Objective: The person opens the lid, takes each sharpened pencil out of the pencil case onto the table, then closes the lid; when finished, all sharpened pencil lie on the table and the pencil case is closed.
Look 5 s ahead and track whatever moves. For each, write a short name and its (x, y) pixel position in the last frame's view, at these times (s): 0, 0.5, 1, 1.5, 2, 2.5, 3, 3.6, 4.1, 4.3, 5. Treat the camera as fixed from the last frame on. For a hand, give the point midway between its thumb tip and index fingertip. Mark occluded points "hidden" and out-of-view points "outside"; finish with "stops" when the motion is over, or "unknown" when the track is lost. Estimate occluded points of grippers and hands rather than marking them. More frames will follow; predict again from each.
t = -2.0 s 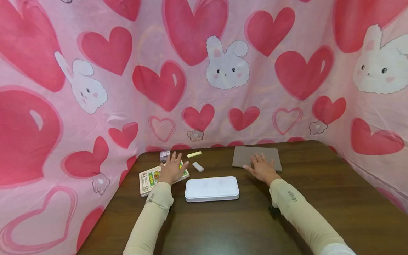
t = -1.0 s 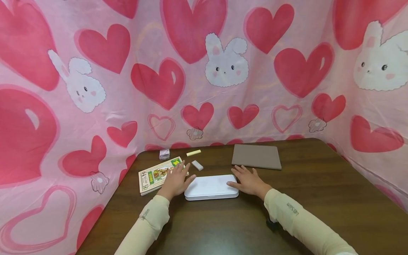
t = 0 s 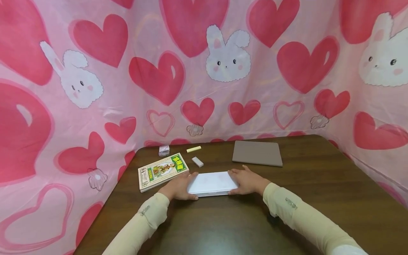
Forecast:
white pencil case: (212, 183) (213, 183) (213, 184) (213, 183) (214, 183) (212, 183) (212, 178) stops
right hand: (228, 184) (229, 184) (229, 183) (229, 183) (229, 180) (228, 175) (228, 163) (225, 154) (224, 153) (224, 154) (235, 159)

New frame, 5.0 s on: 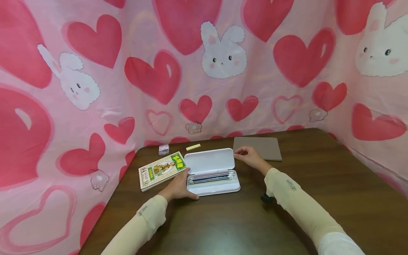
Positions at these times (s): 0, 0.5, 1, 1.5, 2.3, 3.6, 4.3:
dark blue pencil: hidden hidden hidden (213, 178) (234, 169) (260, 167) (260, 168)
right hand: (234, 156) (231, 178) (231, 179) (232, 179) (251, 164) (282, 164) (281, 169)

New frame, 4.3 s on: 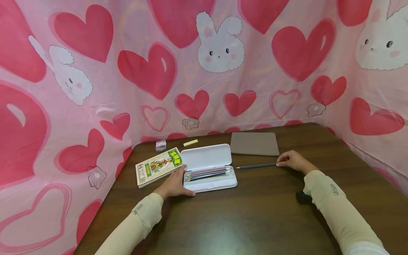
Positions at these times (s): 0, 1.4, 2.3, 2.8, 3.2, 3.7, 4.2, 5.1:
dark blue pencil: hidden hidden (207, 180) (210, 177) (216, 176) (228, 177) (245, 174) (259, 174)
right hand: (279, 165) (232, 170) (227, 175) (230, 171) (238, 169) (250, 167) (266, 165) (279, 167)

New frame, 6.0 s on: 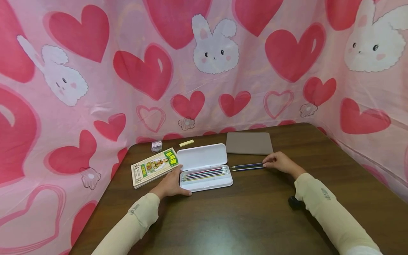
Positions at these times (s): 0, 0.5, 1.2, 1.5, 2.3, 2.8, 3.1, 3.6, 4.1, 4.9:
red pencil: hidden hidden hidden hidden (206, 173) (209, 169) (216, 169) (233, 166) (250, 166) (252, 172)
right hand: (265, 166) (238, 167) (225, 171) (224, 173) (224, 174) (228, 168) (236, 167) (254, 165) (272, 166) (277, 172)

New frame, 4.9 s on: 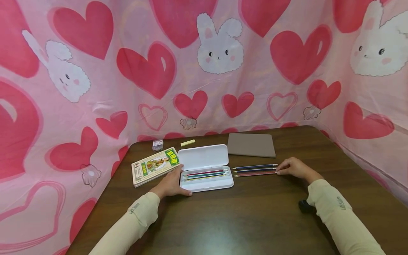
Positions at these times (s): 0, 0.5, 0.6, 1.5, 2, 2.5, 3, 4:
dark blue pencil: hidden hidden hidden hidden hidden (206, 175) (206, 175) (216, 172)
right hand: (278, 174) (269, 170) (264, 169) (229, 172) (225, 174) (224, 175) (224, 175) (236, 170)

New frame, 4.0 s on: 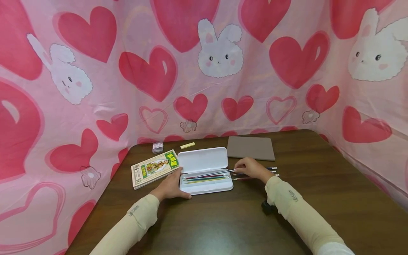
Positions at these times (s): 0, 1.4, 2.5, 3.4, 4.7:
dark blue pencil: (215, 174) (246, 174) (256, 181) stops
right hand: (235, 173) (267, 174) (279, 181) (269, 176) (238, 173)

